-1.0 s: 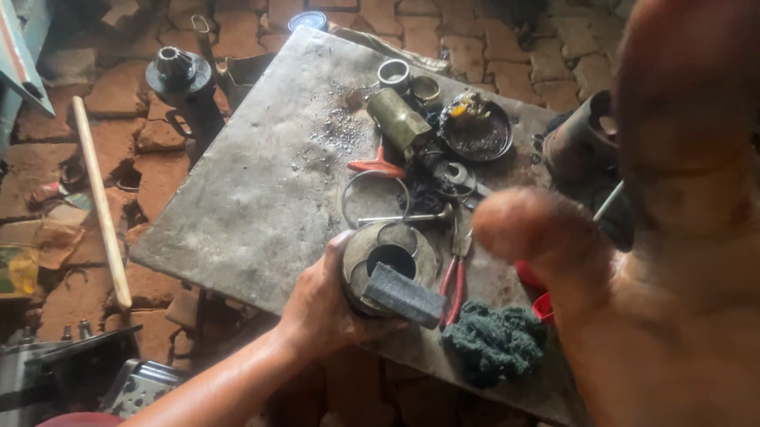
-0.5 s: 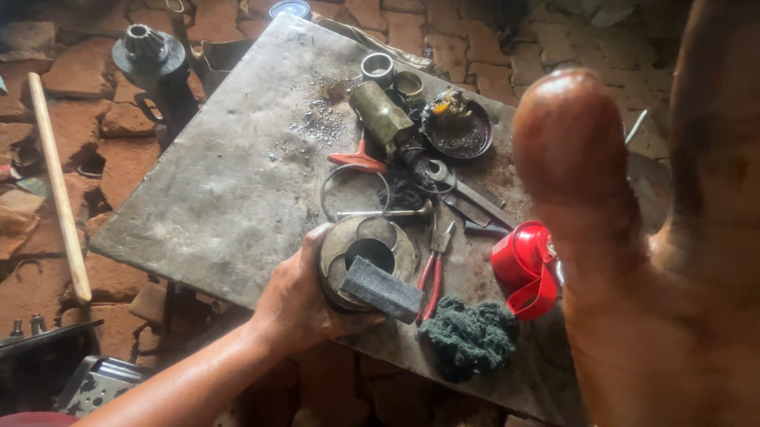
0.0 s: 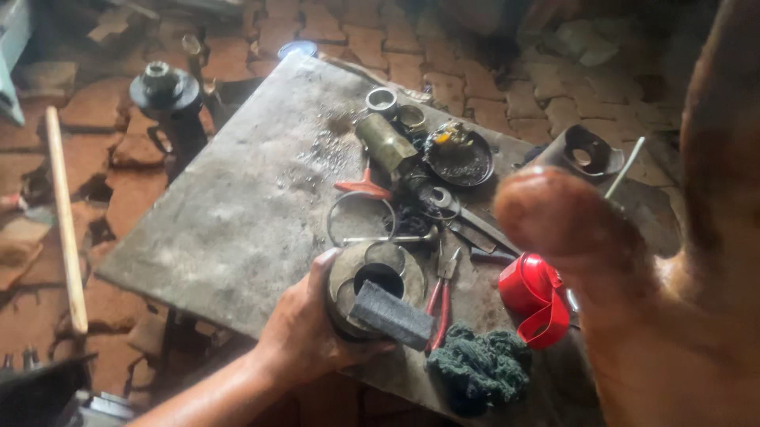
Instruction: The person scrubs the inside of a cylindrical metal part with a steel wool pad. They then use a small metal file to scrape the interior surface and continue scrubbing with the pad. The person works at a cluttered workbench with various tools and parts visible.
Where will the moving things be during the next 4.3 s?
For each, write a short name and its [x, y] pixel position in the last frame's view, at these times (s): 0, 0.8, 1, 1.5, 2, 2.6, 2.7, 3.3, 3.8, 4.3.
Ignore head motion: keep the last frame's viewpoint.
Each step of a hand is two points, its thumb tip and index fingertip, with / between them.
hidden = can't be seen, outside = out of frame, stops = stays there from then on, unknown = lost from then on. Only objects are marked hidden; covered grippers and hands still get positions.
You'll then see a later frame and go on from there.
gray abrasive block: [392, 314] [392, 314] [372, 297] [382, 320] [372, 322] [406, 239] [381, 260] [384, 258] [417, 289] [410, 301]
right hand: [535, 187]/[556, 108] [368, 352]/[375, 253] [359, 342]/[373, 270] [402, 338]/[376, 307] [396, 337]/[366, 308] [415, 258]/[402, 233] [400, 270]/[386, 243] [402, 266]/[390, 246] [429, 317]/[415, 280] [431, 325]/[414, 291]

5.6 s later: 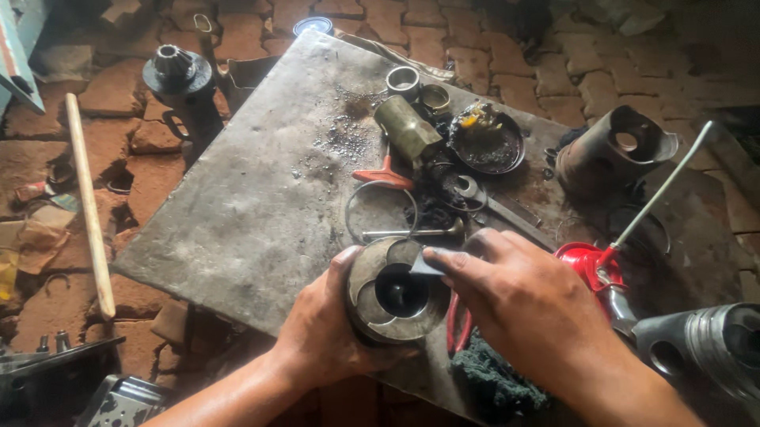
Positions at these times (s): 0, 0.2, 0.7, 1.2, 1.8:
gray abrasive block: [427, 263] [427, 271] [413, 272] [416, 257] [412, 261]
right hand: [460, 288]/[438, 254] [455, 287]/[436, 254] [423, 303]/[425, 263] [429, 295]/[430, 256] [427, 291]/[427, 258]

